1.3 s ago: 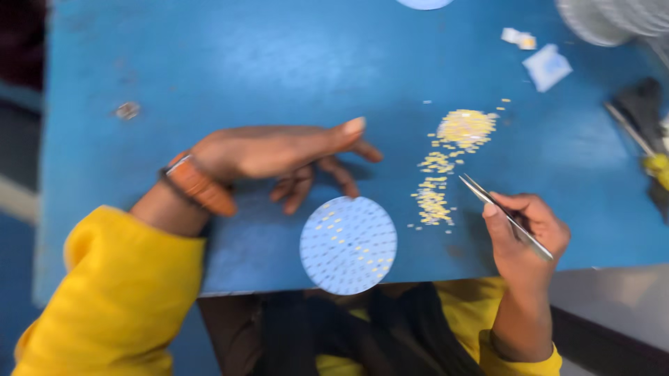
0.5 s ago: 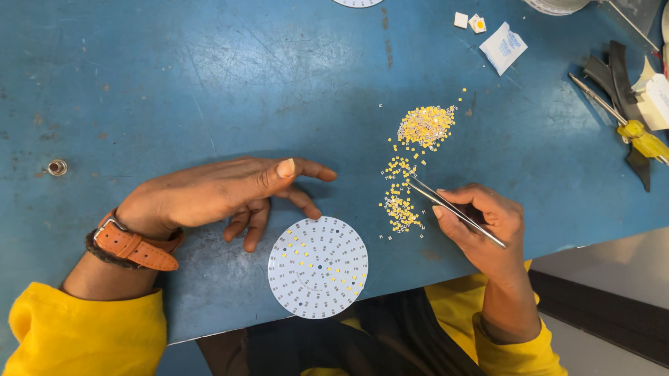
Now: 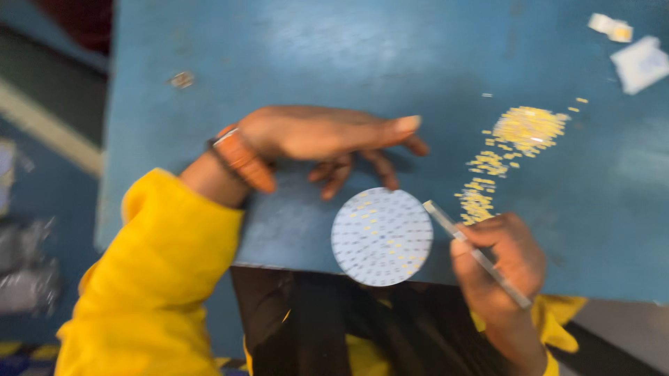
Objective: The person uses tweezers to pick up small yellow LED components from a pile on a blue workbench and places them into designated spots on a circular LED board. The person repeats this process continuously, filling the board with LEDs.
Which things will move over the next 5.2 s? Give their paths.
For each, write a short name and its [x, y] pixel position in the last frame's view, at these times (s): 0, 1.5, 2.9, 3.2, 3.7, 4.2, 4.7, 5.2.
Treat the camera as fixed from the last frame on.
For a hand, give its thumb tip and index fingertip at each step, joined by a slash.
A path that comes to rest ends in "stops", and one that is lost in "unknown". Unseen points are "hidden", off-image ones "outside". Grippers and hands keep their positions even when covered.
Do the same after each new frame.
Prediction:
metal tweezers: [478, 255] [500, 251] [493, 277] [476, 280] [524, 271] [511, 270] [412, 239] [402, 238]
left hand: [417, 124]/[418, 152] [398, 131]/[413, 153] [418, 130]/[424, 144] [418, 128]/[425, 143] [399, 129]/[413, 151] [401, 128]/[406, 147] [426, 121]/[419, 145] [427, 122]/[421, 144]
right hand: [456, 236]/[467, 230] [476, 231]/[492, 227] [465, 278]/[469, 258] [450, 279]/[452, 261] [496, 254]/[505, 244] [483, 252]/[493, 242] [388, 235]/[395, 218] [378, 233]/[387, 219]

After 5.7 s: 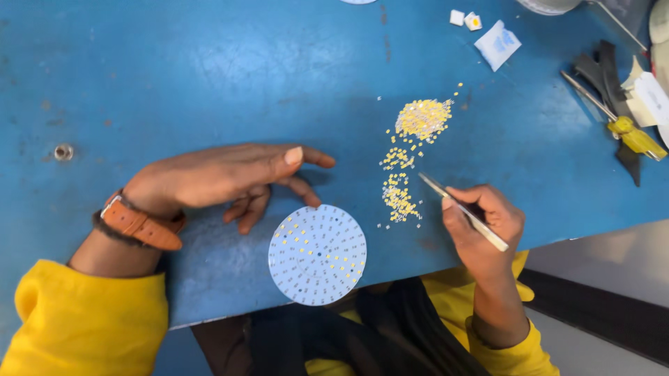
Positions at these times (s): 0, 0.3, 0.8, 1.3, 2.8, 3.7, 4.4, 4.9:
metal tweezers: [464, 211] [451, 213] [479, 204] [400, 248] [460, 219] [362, 246] [435, 219] [417, 269]
left hand: [303, 149]/[330, 161] [294, 153]/[329, 162] [308, 147]/[335, 155] [336, 132]/[349, 146] [309, 148]/[338, 155] [323, 140]/[337, 151] [304, 152]/[330, 157] [314, 144]/[336, 154]
right hand: [444, 196]/[452, 191] [429, 202]/[438, 193] [487, 204]/[482, 217] [375, 246]/[381, 234] [437, 205]/[446, 198] [344, 252]/[345, 229] [410, 208]/[421, 196] [396, 273]/[398, 258]

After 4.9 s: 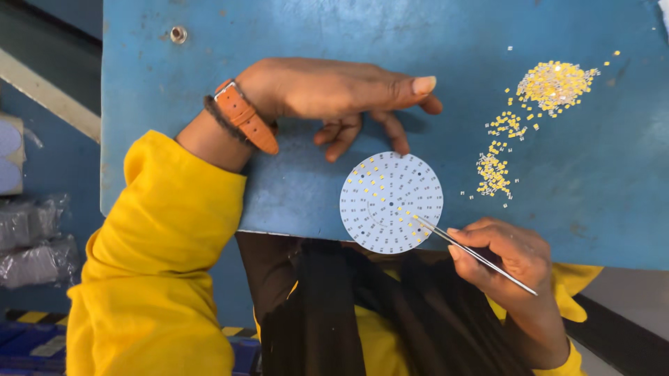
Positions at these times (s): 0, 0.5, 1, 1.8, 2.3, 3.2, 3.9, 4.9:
metal tweezers: [477, 255] [449, 291] [434, 286] [512, 260] [515, 253] [440, 292] [517, 240] [491, 250]
left hand: [434, 85]/[431, 110] [438, 87]/[433, 106] [431, 88]/[430, 107] [404, 89]/[420, 109] [410, 88]/[421, 109] [431, 84]/[434, 105] [414, 84]/[424, 104] [417, 86]/[425, 104]
right hand: [451, 252]/[458, 237] [432, 269]/[443, 269] [419, 266]/[430, 264] [495, 236]/[508, 235] [495, 235]/[511, 230] [424, 271]/[435, 269] [503, 220]/[522, 217] [472, 235]/[486, 228]

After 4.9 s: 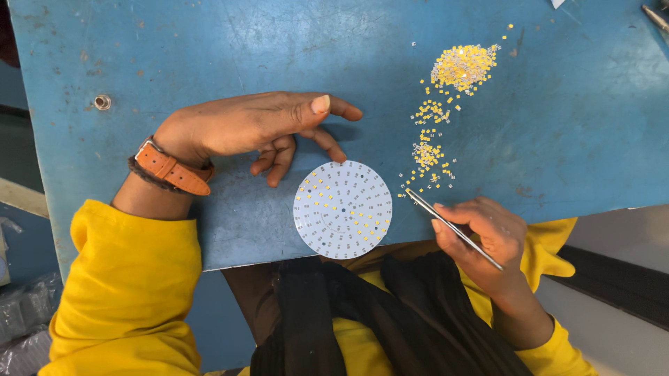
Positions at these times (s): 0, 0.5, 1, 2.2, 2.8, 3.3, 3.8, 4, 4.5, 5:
metal tweezers: [455, 230] [511, 200] [427, 283] [461, 222] [463, 220] [477, 228] [475, 203] [472, 203] [478, 209] [474, 208]
left hand: [331, 101]/[356, 112] [333, 101]/[360, 111] [344, 93]/[362, 109] [331, 99]/[361, 108] stops
right hand: [435, 221]/[445, 210] [526, 195]/[517, 209] [410, 266]/[420, 264] [439, 217]/[445, 203] [446, 229]/[442, 210] [454, 229]/[456, 212] [452, 199]/[456, 184] [450, 203]/[454, 188] [453, 209]/[454, 192] [452, 210]/[452, 191]

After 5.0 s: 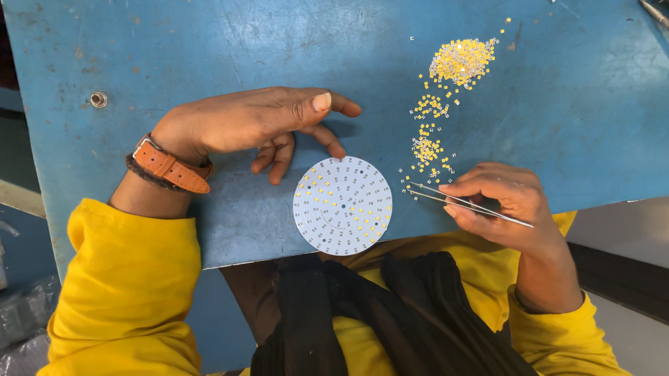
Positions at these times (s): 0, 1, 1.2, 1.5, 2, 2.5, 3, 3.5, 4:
metal tweezers: [471, 206] [447, 221] [480, 197] [471, 196] [471, 194] [465, 198] [462, 199] [464, 200] [451, 214]
left hand: [333, 97]/[354, 108] [337, 96]/[357, 106] [337, 97]/[357, 106] [336, 97]/[356, 108] [337, 97]/[357, 106] [337, 99]/[357, 106] [338, 99]/[356, 106] [341, 98]/[358, 105] [354, 103]/[365, 113]
right hand: [450, 208]/[449, 189] [430, 228]/[426, 211] [452, 200]/[453, 182] [450, 198]/[452, 180] [448, 193]/[450, 177] [446, 201]/[443, 181] [442, 202]/[441, 182] [444, 202]/[441, 185] [429, 222]/[427, 205]

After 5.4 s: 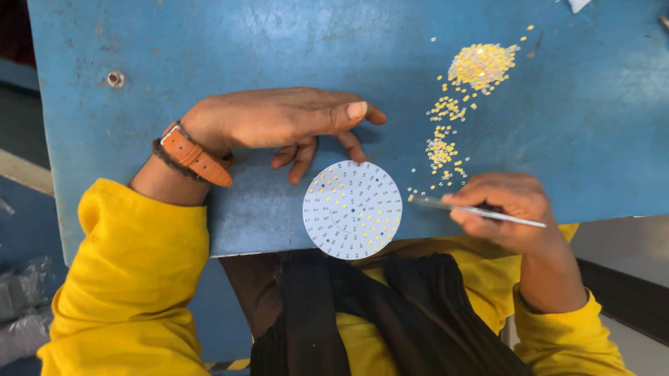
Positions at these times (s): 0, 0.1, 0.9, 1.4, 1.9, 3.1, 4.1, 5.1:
metal tweezers: [480, 212] [465, 222] [501, 210] [499, 208] [516, 174] [504, 202] [476, 225] [508, 197]
right hand: [454, 215]/[455, 196] [443, 227]/[442, 212] [476, 210]/[478, 193] [475, 211]/[475, 195] [537, 173]/[528, 182] [477, 193]/[482, 182] [453, 229]/[453, 212] [484, 193]/[489, 181]

